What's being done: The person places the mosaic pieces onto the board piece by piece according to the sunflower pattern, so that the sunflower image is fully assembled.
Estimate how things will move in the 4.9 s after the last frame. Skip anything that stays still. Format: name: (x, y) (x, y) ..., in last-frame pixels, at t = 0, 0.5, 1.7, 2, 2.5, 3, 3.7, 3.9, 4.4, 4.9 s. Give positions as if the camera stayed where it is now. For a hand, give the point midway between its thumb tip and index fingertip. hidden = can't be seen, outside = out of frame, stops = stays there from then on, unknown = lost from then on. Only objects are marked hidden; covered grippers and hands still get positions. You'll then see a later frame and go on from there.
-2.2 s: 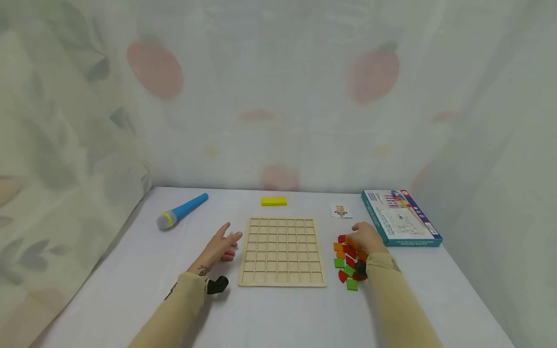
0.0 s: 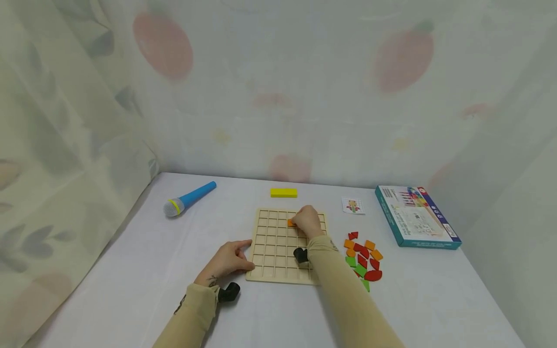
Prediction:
red triangle tile: (351, 236) (351, 236) (325, 216) (288, 216) (283, 221) stops
red triangle tile: (356, 235) (356, 235) (356, 235) (356, 235) (356, 235) (356, 235) (356, 235) (347, 235) (338, 226) (314, 215)
right hand: (287, 222) (306, 218) (317, 213) (283, 217) (278, 221) (277, 221) (342, 231) (343, 239) (332, 226) (308, 214)

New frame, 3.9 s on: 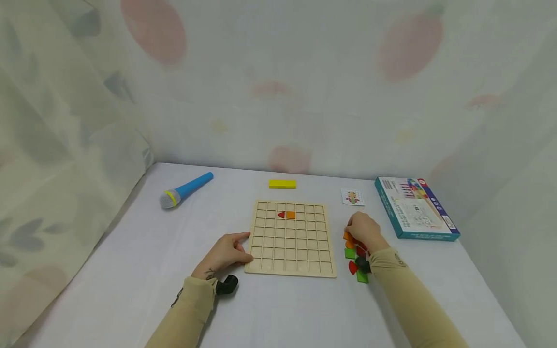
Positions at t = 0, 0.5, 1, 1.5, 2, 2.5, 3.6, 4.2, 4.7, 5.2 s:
red triangle tile: (347, 228) (338, 219) (314, 209) (304, 214) (299, 215) stops
orange round tile: (350, 245) (350, 245) hidden hidden hidden hidden (332, 233) (292, 224) stops
right hand: (342, 232) (332, 219) (307, 207) (299, 213) (292, 215) (316, 209) (327, 234) (286, 223) (286, 223) (334, 222)

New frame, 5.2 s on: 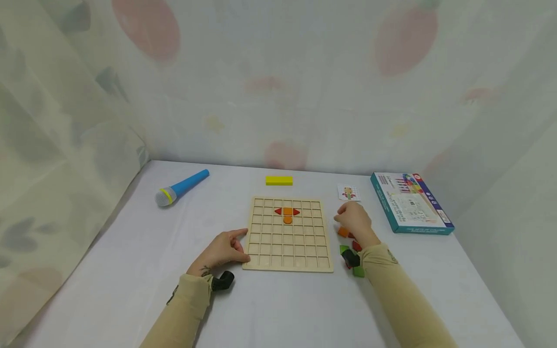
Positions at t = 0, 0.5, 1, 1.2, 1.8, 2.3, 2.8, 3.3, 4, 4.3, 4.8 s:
orange square tile: (344, 232) (341, 233) (286, 212) (278, 218) stops
orange square tile: (365, 232) (365, 232) (365, 232) (365, 232) (365, 232) (364, 231) (364, 231) (338, 215) (298, 220) stops
right hand: (331, 218) (336, 234) (283, 215) (271, 216) (270, 215) (331, 216) (360, 235) (333, 214) (293, 218) (293, 219) (339, 216)

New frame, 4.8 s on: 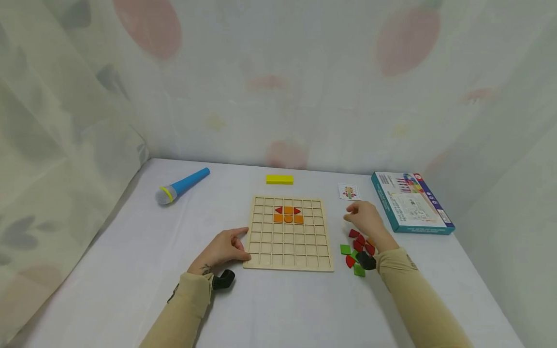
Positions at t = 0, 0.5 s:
right hand: (340, 216) (368, 246)

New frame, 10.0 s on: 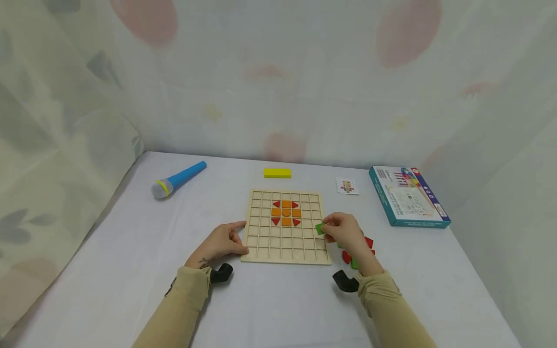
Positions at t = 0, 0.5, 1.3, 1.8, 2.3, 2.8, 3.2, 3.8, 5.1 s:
green square tile: (320, 229) (288, 231) stops
green square tile: (343, 243) (343, 243) (341, 243) (330, 234) (287, 241) stops
green square tile: (354, 264) (354, 264) (354, 264) (354, 264) (354, 264) (354, 264) (354, 264) (356, 265) (287, 253)
right hand: (316, 227) (285, 229) (333, 241) (323, 235) (283, 239) (282, 241) (326, 242) (350, 268) (304, 233)

